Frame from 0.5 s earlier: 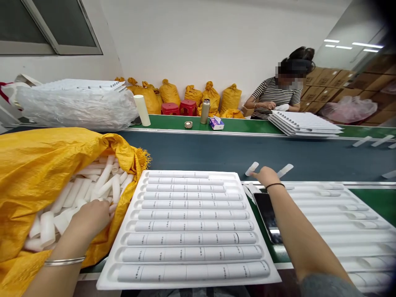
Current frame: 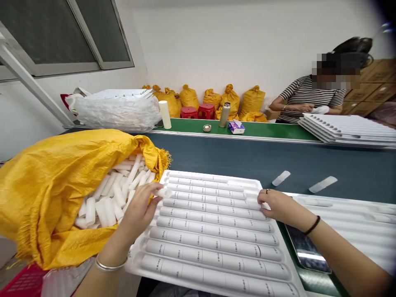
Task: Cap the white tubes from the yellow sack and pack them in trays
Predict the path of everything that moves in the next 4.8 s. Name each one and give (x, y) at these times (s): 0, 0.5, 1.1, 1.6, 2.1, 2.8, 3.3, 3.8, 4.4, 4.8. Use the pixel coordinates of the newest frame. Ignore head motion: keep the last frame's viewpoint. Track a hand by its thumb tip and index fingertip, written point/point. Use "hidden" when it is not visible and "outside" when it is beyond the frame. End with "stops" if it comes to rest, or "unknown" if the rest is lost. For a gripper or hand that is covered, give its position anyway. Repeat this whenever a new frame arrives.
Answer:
white printed tube casing: (255, 205) (257, 200) (228, 220) (243, 184) (286, 185) stops
translucent white tube: (158, 192) (192, 203) (208, 219) hidden hidden hidden hidden hidden hidden hidden
white printed tube casing: hidden hidden hidden hidden (258, 214) (263, 205) (229, 219) (224, 221) (251, 169) (275, 176)
translucent white tube: hidden hidden hidden hidden (133, 211) (186, 206) (204, 221) (205, 222) hidden hidden
left hand: (157, 196)/(161, 188) (192, 211)/(197, 197) (208, 226)/(215, 209) (167, 203)/(166, 191) (131, 211)/(129, 212) (182, 214)/(185, 203) (200, 229)/(209, 214) (201, 230)/(213, 214) (155, 204)/(151, 190) (135, 197)/(126, 189)
right hand: (263, 205)/(260, 207) (257, 206)/(253, 201) (230, 218)/(221, 213) (250, 192)/(251, 187) unknown

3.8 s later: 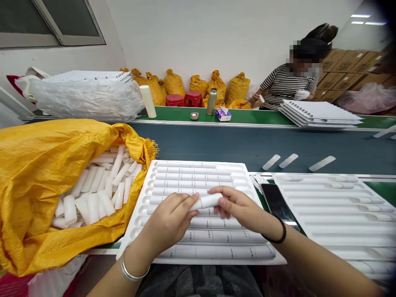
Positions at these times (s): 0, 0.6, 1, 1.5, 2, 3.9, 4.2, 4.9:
white printed tube casing: (212, 200) (237, 152) (283, 156) stops
white printed tube casing: hidden hidden (245, 203) (248, 196) (220, 192) (258, 159) (262, 157) (262, 157)
translucent white tube: hidden hidden (112, 191) (168, 189) (187, 195) hidden hidden hidden
white printed tube casing: hidden hidden hidden hidden hidden (250, 213) (250, 213) (230, 195)
translucent white tube: hidden hidden hidden hidden hidden hidden (90, 197) (195, 196)
left hand: (191, 213)/(201, 196) (143, 194)/(137, 181) (121, 190)/(110, 183) (170, 195)/(169, 185) (192, 200)/(187, 190) unknown
right hand: (216, 201)/(209, 198) (234, 163)/(236, 161) (251, 167)/(255, 170) (251, 200)/(249, 197) (223, 199)/(217, 188) (252, 165)/(255, 165) (255, 191)/(253, 193) (235, 200)/(226, 190)

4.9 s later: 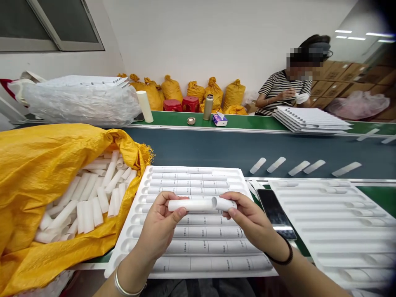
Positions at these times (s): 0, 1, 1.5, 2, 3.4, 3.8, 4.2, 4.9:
white printed tube casing: (225, 204) (195, 214) (252, 157) (281, 175) stops
translucent white tube: (189, 205) (184, 217) hidden hidden hidden hidden hidden hidden
white printed tube casing: hidden hidden hidden (248, 232) (210, 223) (204, 227) (210, 184) (255, 172)
translucent white tube: hidden hidden hidden (94, 210) (184, 228) (187, 231) hidden hidden
white printed tube casing: hidden hidden hidden hidden hidden hidden (254, 248) (248, 237)
left hand: (184, 206)/(176, 201) (190, 223)/(195, 208) (110, 201)/(100, 196) (104, 205)/(89, 212) (190, 234)/(192, 221) (190, 239)/(189, 209) (151, 220)/(154, 206) (128, 216)/(127, 208)
right hand: (230, 209)/(221, 198) (213, 214)/(203, 203) (243, 163)/(247, 162) (255, 192)/(256, 197) (219, 227)/(209, 214) (214, 227)/(206, 216) (223, 186)/(221, 181) unknown

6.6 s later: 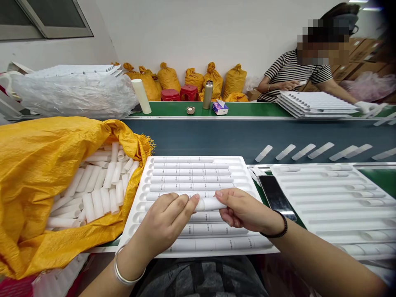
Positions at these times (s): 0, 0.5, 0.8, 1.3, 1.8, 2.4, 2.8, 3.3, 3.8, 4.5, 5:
white printed tube casing: (215, 203) (207, 199) (200, 201) (235, 154) (252, 152) (278, 149) stops
translucent white tube: (198, 205) (191, 202) (191, 203) hidden hidden hidden hidden hidden hidden hidden hidden
white printed tube casing: hidden hidden hidden hidden hidden (216, 156) hidden hidden hidden (242, 156) (254, 150)
translucent white tube: hidden hidden hidden hidden (111, 170) (156, 187) (180, 189) (185, 195) (185, 204) hidden hidden
translucent white tube: hidden hidden hidden hidden hidden hidden hidden hidden hidden (116, 175) (160, 179)
left hand: (187, 210)/(198, 197) (188, 209)/(194, 197) (190, 208)/(196, 189) (134, 186)/(132, 175) (118, 172)/(109, 176) (164, 191)/(159, 180) (178, 194)/(173, 188) (179, 202)/(187, 188) (187, 211)/(188, 183) (115, 171)/(122, 173) (165, 181)/(165, 171)
right hand: (215, 192)/(220, 210) (212, 202)/(205, 197) (207, 200)/(202, 201) (230, 159)/(231, 156) (247, 156)/(247, 160) (220, 169)/(217, 165) (214, 183)/(205, 176) (206, 186)/(200, 187) (208, 208)/(197, 195) unknown

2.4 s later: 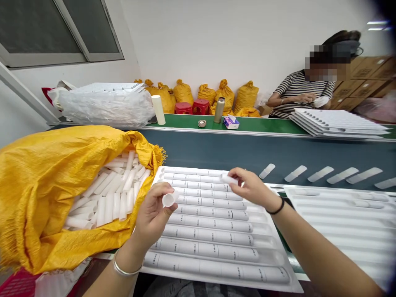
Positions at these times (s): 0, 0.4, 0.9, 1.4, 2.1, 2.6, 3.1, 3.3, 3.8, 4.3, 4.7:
white printed tube casing: (230, 180) hidden hidden hidden (266, 189) (290, 175) stops
translucent white tube: (168, 199) (190, 203) (194, 210) (194, 220) hidden hidden hidden hidden hidden hidden hidden
white printed tube casing: hidden hidden hidden hidden hidden (235, 186) hidden hidden hidden (263, 168) (271, 172)
translucent white tube: hidden hidden hidden hidden (130, 182) (171, 191) (190, 207) (193, 214) (196, 220) hidden hidden
translucent white tube: hidden hidden hidden hidden hidden hidden hidden hidden hidden (131, 193) (171, 195)
left hand: (174, 204)/(171, 193) (188, 209)/(183, 201) (187, 217)/(197, 203) (195, 228)/(199, 198) (130, 178)/(136, 180) (176, 193)/(176, 183) (192, 213)/(191, 202) (195, 221)/(200, 207) (198, 230)/(204, 210) (132, 196)/(126, 189) (169, 198)/(170, 188)
right hand: (230, 186)/(227, 181) (224, 201)/(216, 192) (216, 203)/(210, 204) (217, 227)/(207, 212) unknown

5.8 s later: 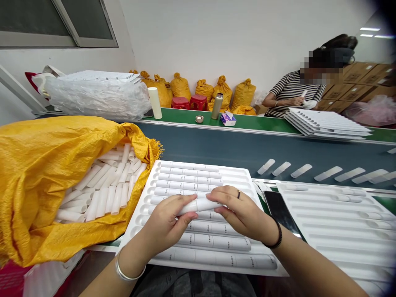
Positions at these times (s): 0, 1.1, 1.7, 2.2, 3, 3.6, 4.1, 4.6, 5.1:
white printed tube casing: (209, 203) (282, 166) stops
white printed tube casing: hidden (232, 198) (215, 196) (214, 197) (215, 209) (268, 166) stops
translucent white tube: hidden (100, 204) (185, 197) (190, 199) hidden hidden hidden hidden hidden
white printed tube casing: hidden hidden hidden hidden hidden (233, 209) (234, 208) (222, 199) (216, 202)
translucent white tube: hidden hidden hidden hidden hidden (112, 192) (158, 187) (199, 200) (198, 205)
left hand: (192, 214)/(198, 194) (111, 194)/(100, 198) (184, 204)/(190, 190) (196, 209)/(197, 186) (199, 215)/(199, 184) (119, 189)/(108, 185) (156, 191)/(156, 183) (196, 208)/(202, 195) (197, 213)/(204, 190)
right hand: (218, 208)/(206, 198) (243, 186)/(242, 189) (221, 199)/(215, 190) (220, 205)/(212, 193) (216, 207)/(215, 197) (259, 174)/(261, 176) (241, 208)/(238, 212) (233, 203)/(225, 193) (223, 207)/(214, 195)

